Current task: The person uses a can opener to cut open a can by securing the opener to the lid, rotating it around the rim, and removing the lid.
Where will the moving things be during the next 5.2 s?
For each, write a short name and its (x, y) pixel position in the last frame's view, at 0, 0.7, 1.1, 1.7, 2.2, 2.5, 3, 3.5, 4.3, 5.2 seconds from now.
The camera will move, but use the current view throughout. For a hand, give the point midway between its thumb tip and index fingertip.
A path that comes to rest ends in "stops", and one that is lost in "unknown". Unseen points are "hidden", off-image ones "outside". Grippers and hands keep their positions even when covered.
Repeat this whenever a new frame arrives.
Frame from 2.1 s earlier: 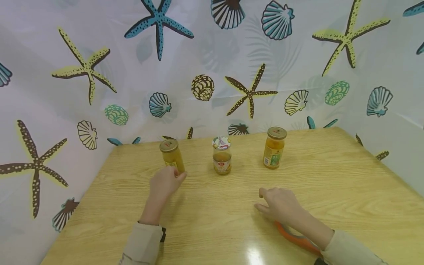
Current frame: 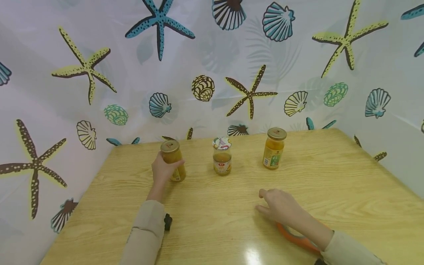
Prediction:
glass jar of yellow fruit with yellow label: (174, 162) (174, 165) (176, 168) (184, 175) (199, 180) (208, 185) (220, 190) (227, 192) stops
gold metal jar lid: (170, 146) (170, 149) (172, 152) (181, 157) (196, 163) (207, 168) (218, 172) (227, 175) stops
left hand: (178, 155) (178, 157) (181, 160) (189, 165) (204, 170) (213, 175) (225, 180) (232, 183) stops
right hand: (257, 200) (258, 200) (258, 202) (257, 202) (257, 202) (257, 202) (258, 203) (259, 204) (259, 204) (285, 217)

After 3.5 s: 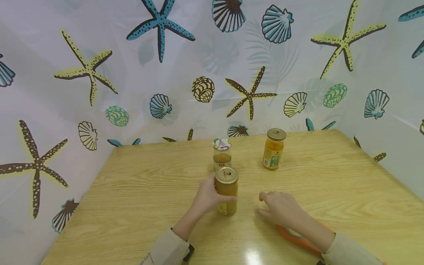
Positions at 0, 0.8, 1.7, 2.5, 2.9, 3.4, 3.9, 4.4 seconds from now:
orange and gray jar opener: (315, 243) (315, 243) (315, 243) (315, 243) (316, 240) (315, 236) (309, 219) (297, 212)
right hand: (258, 204) (259, 205) (285, 217) (306, 233) (307, 235) (317, 228) (308, 218) (297, 210)

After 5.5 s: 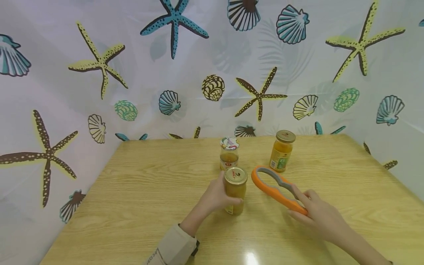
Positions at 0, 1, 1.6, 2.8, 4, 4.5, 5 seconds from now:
orange and gray jar opener: (287, 194) (272, 181) (258, 176) (241, 176) stops
right hand: (286, 194) (272, 181) (259, 178) (242, 177) (246, 172) stops

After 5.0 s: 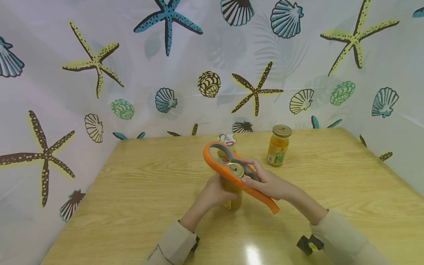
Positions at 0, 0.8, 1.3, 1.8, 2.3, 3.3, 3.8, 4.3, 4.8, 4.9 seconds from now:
right hand: (241, 168) (239, 171) (238, 172) (236, 171) (234, 176) (236, 173) (235, 176) (236, 176) (234, 167) (234, 167)

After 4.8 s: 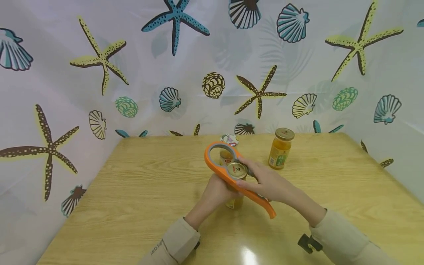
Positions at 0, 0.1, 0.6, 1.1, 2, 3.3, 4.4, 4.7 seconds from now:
gold metal jar lid: (237, 170) (237, 171) (237, 170) (237, 170) (237, 172) (238, 171) (243, 165) (248, 164)
orange and gray jar opener: (240, 174) (239, 175) (239, 175) (240, 174) (240, 175) (242, 174) (247, 168) (252, 167)
right hand: (238, 168) (237, 168) (236, 169) (237, 175) (240, 176) (241, 172) (246, 167) (250, 167)

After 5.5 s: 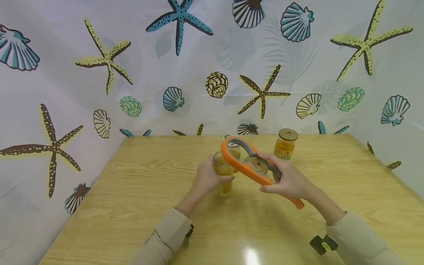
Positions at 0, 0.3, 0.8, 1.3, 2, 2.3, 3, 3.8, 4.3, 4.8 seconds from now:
glass jar of yellow fruit with yellow label: (223, 174) (213, 167) (197, 153) (191, 151) stops
gold metal jar lid: (256, 165) (257, 166) (257, 169) (258, 170) (255, 170) (255, 171) (253, 171) (251, 173) stops
orange and gray jar opener: (260, 169) (261, 169) (261, 172) (262, 173) (259, 173) (259, 173) (257, 174) (255, 176) stops
left hand: (227, 166) (218, 160) (202, 144) (196, 142) (193, 143) (192, 143) (191, 142) (190, 144) (189, 150) (197, 156)
right hand: (257, 169) (259, 170) (260, 172) (260, 173) (258, 173) (258, 174) (256, 174) (253, 176) stops

